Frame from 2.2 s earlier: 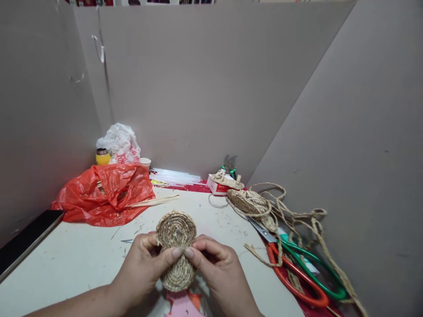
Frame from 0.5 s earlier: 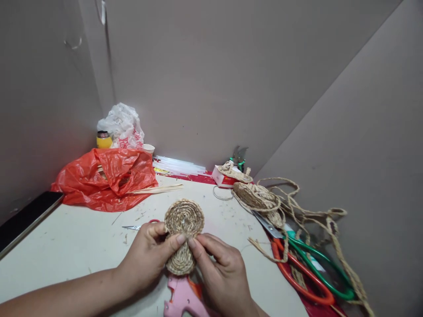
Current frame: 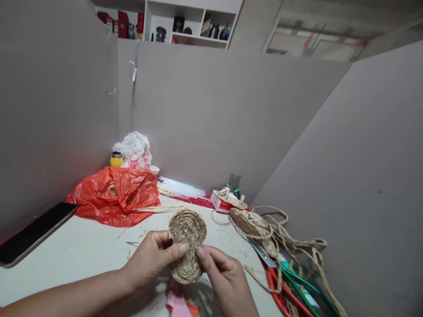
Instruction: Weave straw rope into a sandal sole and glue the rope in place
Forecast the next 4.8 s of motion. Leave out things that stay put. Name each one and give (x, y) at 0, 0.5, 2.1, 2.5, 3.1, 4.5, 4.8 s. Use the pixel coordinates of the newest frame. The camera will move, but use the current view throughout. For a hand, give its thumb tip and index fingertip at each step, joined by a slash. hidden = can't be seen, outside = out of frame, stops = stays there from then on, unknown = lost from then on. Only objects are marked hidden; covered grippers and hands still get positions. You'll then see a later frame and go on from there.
woven straw rope sandal sole: (187, 246) (188, 245) (186, 254) (189, 252) (193, 243) (177, 246) (188, 272)
left hand: (189, 247)/(192, 250) (191, 254)/(191, 253) (177, 236)/(192, 227) (177, 226)/(189, 226) (179, 232)/(176, 235) (189, 246)/(194, 246) (199, 273)/(202, 283)
right hand: (198, 249)/(195, 269) (191, 257)/(197, 275) unknown

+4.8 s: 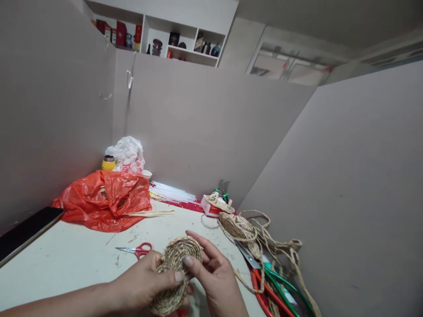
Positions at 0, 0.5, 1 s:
woven straw rope sandal sole: (176, 274) (166, 235) (181, 246)
left hand: (187, 274)/(189, 285) (176, 251)/(181, 237) (182, 276)/(173, 222)
right hand: (185, 257)/(185, 233) (198, 246)/(185, 230) (195, 243)/(184, 237)

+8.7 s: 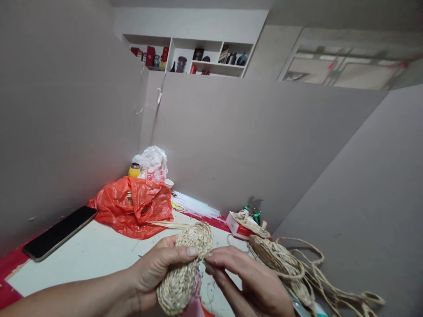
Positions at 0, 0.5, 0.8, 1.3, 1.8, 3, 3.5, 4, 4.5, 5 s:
woven straw rope sandal sole: (185, 268) (185, 267) (185, 269) (180, 257) (184, 256) (186, 265) (186, 268) (178, 258) (180, 268) (182, 289)
left hand: (199, 252)/(210, 245) (201, 254)/(209, 246) (200, 253)/(206, 250) (185, 236)/(185, 250) (192, 238)/(195, 237) (201, 248)/(198, 239) (199, 252)/(205, 250) (184, 239)/(179, 257) (192, 243)/(205, 267) (198, 261)/(203, 308)
right hand: (216, 270)/(207, 264) (217, 270)/(206, 265) (215, 270)/(205, 266) (209, 291)/(199, 277) (208, 253)/(205, 272) (206, 267)/(202, 271) (206, 277)/(197, 267) unknown

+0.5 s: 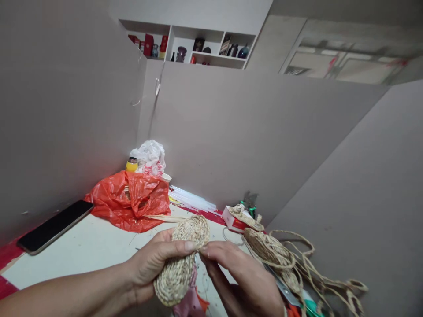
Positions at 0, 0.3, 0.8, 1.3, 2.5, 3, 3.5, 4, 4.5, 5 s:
woven straw rope sandal sole: (182, 260) (181, 262) (176, 250) (180, 249) (183, 259) (182, 261) (175, 252) (177, 261) (178, 281) (199, 245)
left hand: (198, 247)/(205, 240) (197, 247)/(203, 243) (182, 230)/(182, 244) (189, 232)/(192, 230) (198, 242)/(195, 233) (196, 245)/(201, 244) (181, 233)/(176, 250) (188, 237)/(202, 259) (194, 253)/(199, 299) (194, 258)/(199, 270)
right hand: (214, 262)/(203, 258) (211, 263)/(202, 259) (205, 282)/(196, 270) (205, 246)/(201, 265) (203, 259)/(198, 264) (202, 269)/(193, 260) unknown

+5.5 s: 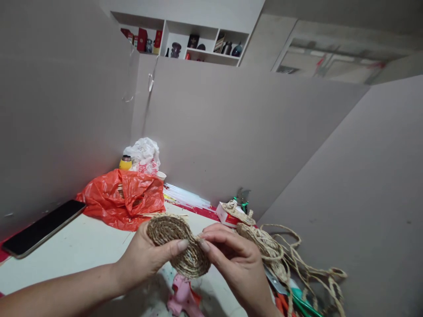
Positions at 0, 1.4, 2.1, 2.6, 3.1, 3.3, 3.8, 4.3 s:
woven straw rope sandal sole: (179, 246) (179, 257) (179, 261) (174, 252) (170, 247) (172, 251) (175, 257) (169, 257)
left hand: (188, 243)/(189, 245) (190, 259)/(194, 270) (186, 266)/(197, 273) (185, 257)/(190, 248) (179, 245)/(181, 239) (183, 250)/(182, 245) (183, 265)/(192, 256) (163, 252)/(179, 253)
right hand: (202, 242)/(200, 244) (202, 263)/(205, 260) (195, 252)/(203, 250) (224, 218)/(220, 244) (198, 271)/(196, 243) (198, 268)/(195, 248) (182, 282)/(184, 242) (217, 223)/(189, 217)

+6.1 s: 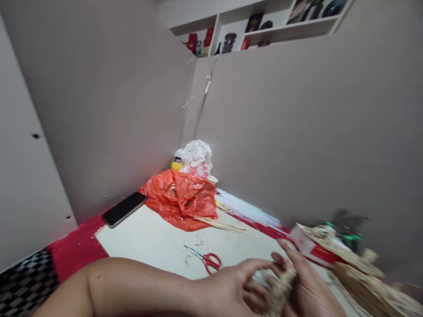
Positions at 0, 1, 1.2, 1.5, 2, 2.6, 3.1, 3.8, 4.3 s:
woven straw rope sandal sole: (279, 292) (220, 247) stops
left hand: outside/(270, 262) (243, 233)/(238, 233) (262, 250)/(255, 248) (265, 253)/(264, 244) (271, 261)/(259, 257) (277, 265)/(258, 268) (242, 209)/(233, 227) (254, 224)/(248, 233) (242, 207)/(235, 236)
right hand: (279, 243)/(280, 249) (295, 242)/(253, 242) (296, 245)/(249, 247) (281, 248)/(249, 263) (267, 256)/(232, 249) (264, 258)/(251, 271) (260, 276)/(242, 274) (235, 276)/(235, 287) (238, 265)/(245, 289)

